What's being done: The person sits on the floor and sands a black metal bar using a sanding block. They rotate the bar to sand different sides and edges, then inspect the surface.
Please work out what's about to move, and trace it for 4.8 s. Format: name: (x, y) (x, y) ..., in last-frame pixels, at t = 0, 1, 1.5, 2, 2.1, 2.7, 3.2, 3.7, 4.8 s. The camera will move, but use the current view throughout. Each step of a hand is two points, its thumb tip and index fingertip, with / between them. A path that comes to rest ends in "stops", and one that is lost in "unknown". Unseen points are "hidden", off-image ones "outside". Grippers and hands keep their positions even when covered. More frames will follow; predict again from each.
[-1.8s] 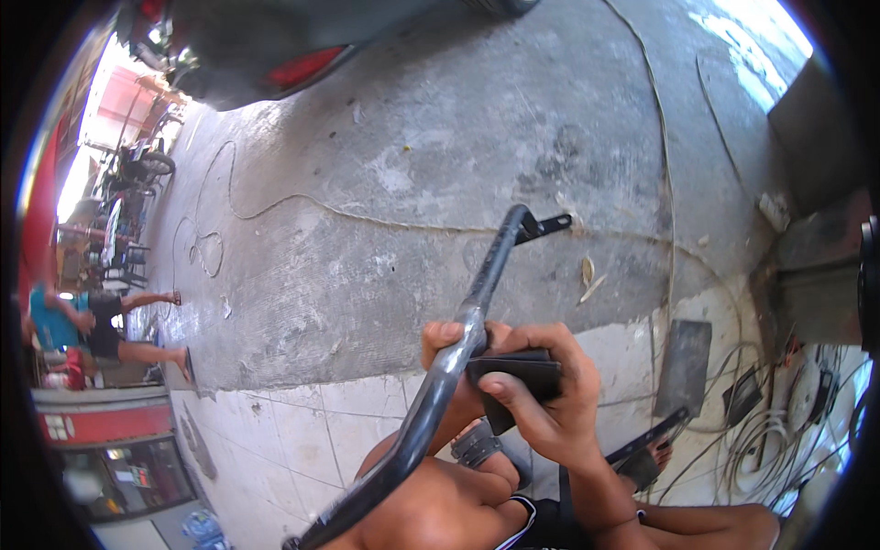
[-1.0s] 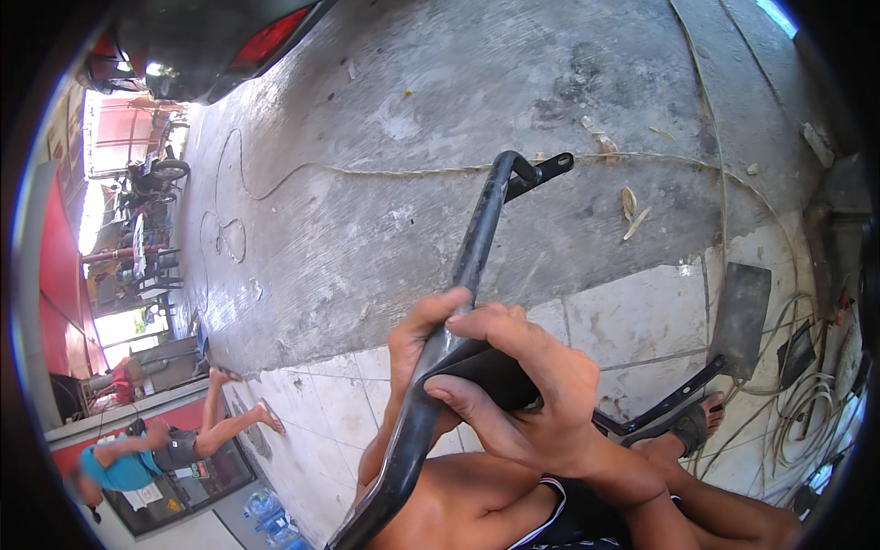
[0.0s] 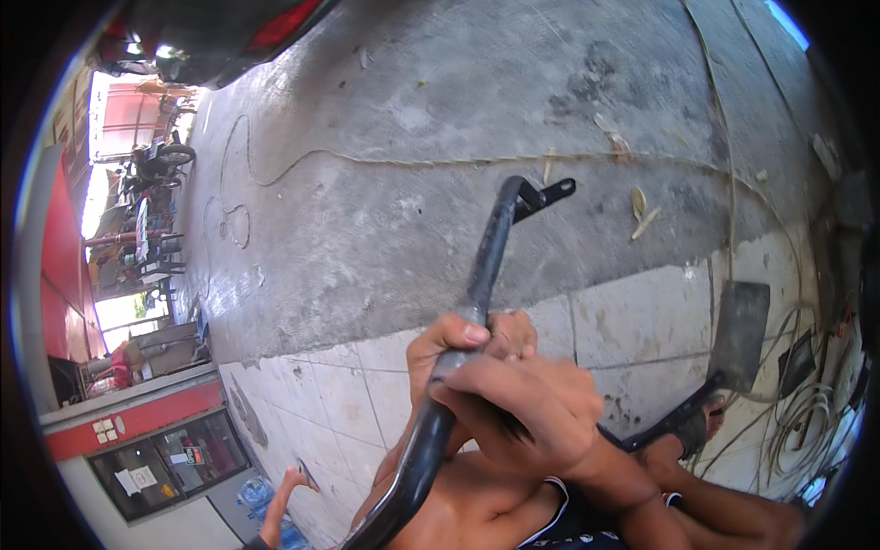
black metal bar with brackets: (473, 316) (478, 314) (476, 312) (464, 310) (473, 313) (465, 310) (477, 310) (455, 319) (457, 310)
folded dark sandpaper: (495, 415) (510, 432) (502, 438) hidden hidden hidden hidden (700, 297) (510, 379)
left hand: (544, 441)/(552, 448) (490, 324)/(510, 340) (488, 317)/(507, 335) (479, 322)/(494, 342) (480, 325)/(495, 346) (467, 319)/(470, 362) (484, 319)/(486, 339) (445, 329)/(463, 373) (441, 314)/(457, 367)
right hand: (441, 383)/(446, 372) (446, 384)/(448, 371) (450, 392)/(433, 383) (433, 379)/(415, 370) (447, 388)/(433, 383) (451, 394)/(427, 390) (462, 424)/(436, 393) (661, 276)/(698, 239) (476, 435)/(515, 343)

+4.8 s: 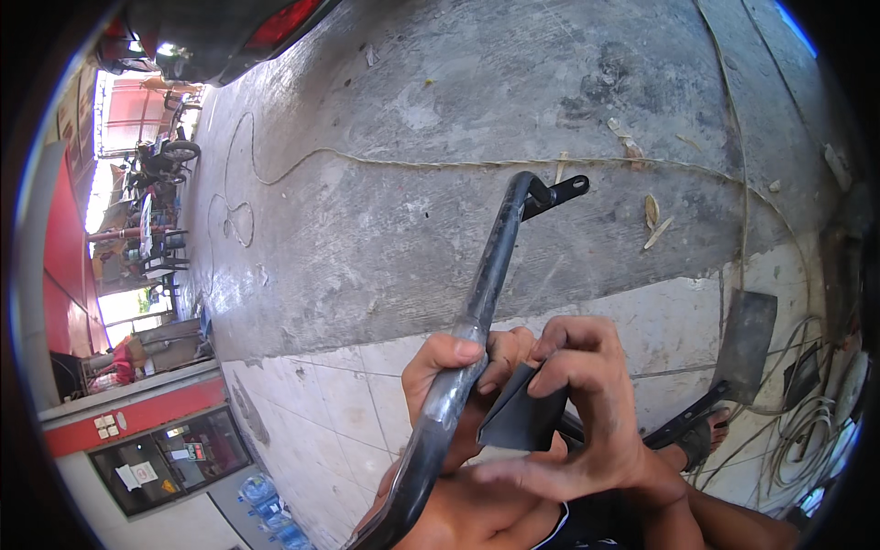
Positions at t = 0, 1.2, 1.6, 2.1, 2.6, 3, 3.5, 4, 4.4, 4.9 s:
black metal bar with brackets: (470, 333) (472, 317) (477, 314) (485, 318) (489, 320) (481, 321) (470, 322) (475, 326) (468, 327) (472, 322)
folded dark sandpaper: (525, 410) (515, 415) (490, 443) (496, 433) (505, 445) (496, 433) (487, 442) (489, 460) (488, 446) (493, 447)
left hand: (454, 337)/(469, 391) (455, 319)/(481, 372) (469, 315)/(484, 375) (484, 321)/(488, 370) (481, 328)/(492, 378) (471, 328)/(483, 378) (460, 328)/(475, 379) stops
right hand: (487, 463)/(534, 376) (489, 429)/(497, 388) (487, 434)/(458, 411) (479, 460)/(454, 416) (489, 458)/(458, 423) (488, 452)/(457, 418) (485, 455)/(450, 424) (489, 462)/(449, 431) (493, 454)/(455, 422) (489, 447)/(454, 424)

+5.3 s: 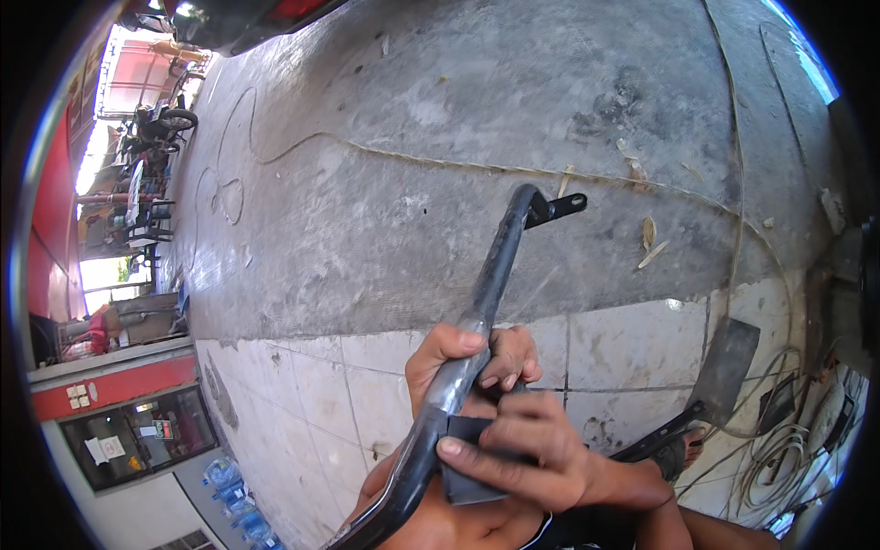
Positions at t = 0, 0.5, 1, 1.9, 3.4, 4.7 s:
folded dark sandpaper: (478, 459) (491, 407) (483, 413) (478, 432) (480, 416) (482, 386)
left hand: (460, 324)/(473, 375) (463, 326)/(473, 378) (467, 320)/(474, 369) (474, 323)/(484, 368) (462, 329)/(495, 351) (465, 341)/(486, 367)
right hand: (481, 460)/(443, 438) (486, 438)/(448, 413) (497, 431)/(446, 403) (497, 433)/(445, 406) (497, 436)/(444, 409) (501, 432)/(437, 415)

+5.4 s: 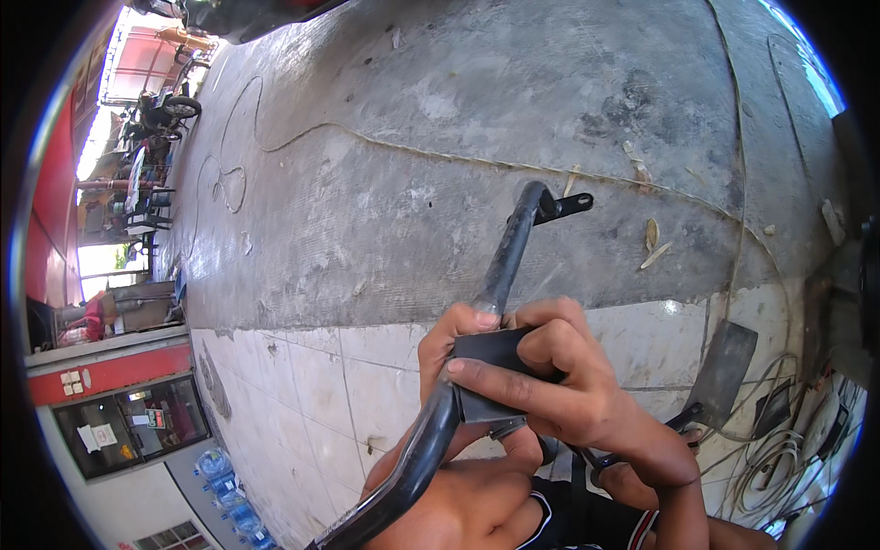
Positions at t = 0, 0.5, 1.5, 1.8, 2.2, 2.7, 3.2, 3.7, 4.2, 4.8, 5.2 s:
folded dark sandpaper: (495, 371) (486, 413) (499, 373) (483, 419) (480, 392) (487, 431) (498, 400) (494, 373) (484, 393) (498, 378) (495, 403)
left hand: (484, 309)/(495, 343) (471, 311)/(483, 364) (458, 317)/(496, 346) (466, 323)/(495, 356) (470, 315)/(494, 348) (469, 319)/(499, 346) (477, 316)/(518, 328) (477, 317)/(507, 342) (478, 310)/(505, 337) (480, 301)/(502, 340) (481, 306)/(489, 360)
right hand: (514, 413)/(451, 383) (495, 425)/(447, 407) (512, 414)/(457, 391) (513, 430)/(444, 418) (510, 419)/(444, 392) (519, 432)/(456, 394) (511, 417)/(454, 399) (525, 403)/(463, 373) (520, 432)/(450, 394) (531, 425)/(457, 398) (510, 433)/(460, 404)

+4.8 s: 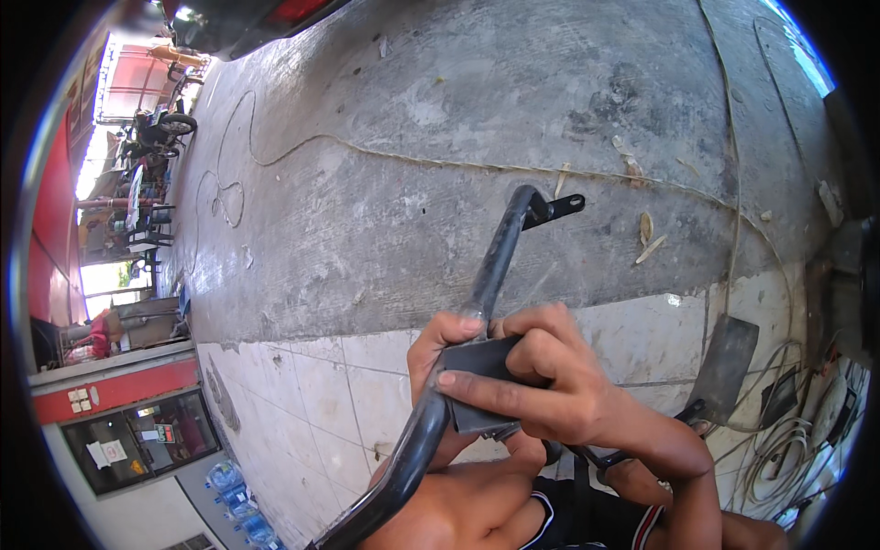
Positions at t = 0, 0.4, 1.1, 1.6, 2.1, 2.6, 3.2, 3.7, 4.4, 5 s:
black metal bar with brackets: (476, 311) (480, 312) (464, 323) (462, 327) (465, 323) (477, 318) (510, 274) (239, 117) (280, 279) (495, 342)
folded dark sandpaper: (484, 382) (484, 408) (490, 379) (476, 419) (560, 348) (606, 355) (635, 353) (811, 311) (745, 275) (573, 434)
left hand: (467, 306)/(489, 344) (465, 312)/(476, 365) (421, 290)/(478, 342) (407, 288)/(459, 374) (432, 329)/(489, 345) (449, 323)/(540, 326) (490, 231)/(510, 314) (189, 59)/(244, 203) (287, 224)/(336, 238) (544, 345)/(479, 376)
right hand: (521, 428)/(443, 403) (502, 436)/(446, 409) (498, 432)/(444, 399) (492, 430)/(446, 398) (520, 367)/(521, 316) (638, 400)/(587, 316) (715, 369)/(655, 269) (842, 333)/(810, 186) (774, 260)/(742, 175) (550, 489)/(550, 414)

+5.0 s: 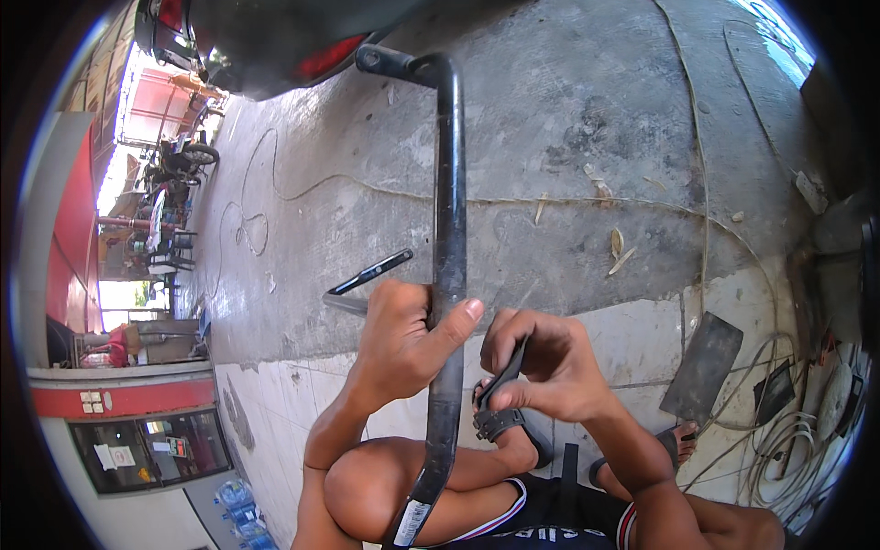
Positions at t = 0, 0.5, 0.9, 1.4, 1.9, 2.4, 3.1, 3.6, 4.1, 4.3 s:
black metal bar with brackets: (448, 305) (440, 310) (439, 305) (414, 309) (415, 316) (400, 317) (425, 316) (422, 315) stops
folded dark sandpaper: (506, 371) (494, 374) (492, 387) (465, 407) (455, 424) (438, 421) (467, 418) (446, 409) (435, 401) (487, 381)
left hand: (475, 301)/(443, 335) (445, 282)/(433, 335) (410, 267)/(421, 332) (376, 272)/(408, 322) (384, 280)/(417, 331) (363, 281)/(403, 335) (389, 283)/(417, 339) (391, 280)/(416, 327) (391, 274)/(432, 331) (381, 266)/(431, 319)
right hand: (491, 414)/(489, 356) (462, 400)/(466, 344) (454, 404)/(473, 361) (426, 401)/(437, 386) (423, 416)/(434, 403) (407, 412)/(425, 404) (429, 412)/(440, 394) (412, 403)/(432, 391) (410, 392)/(429, 380) (446, 394)/(465, 374)

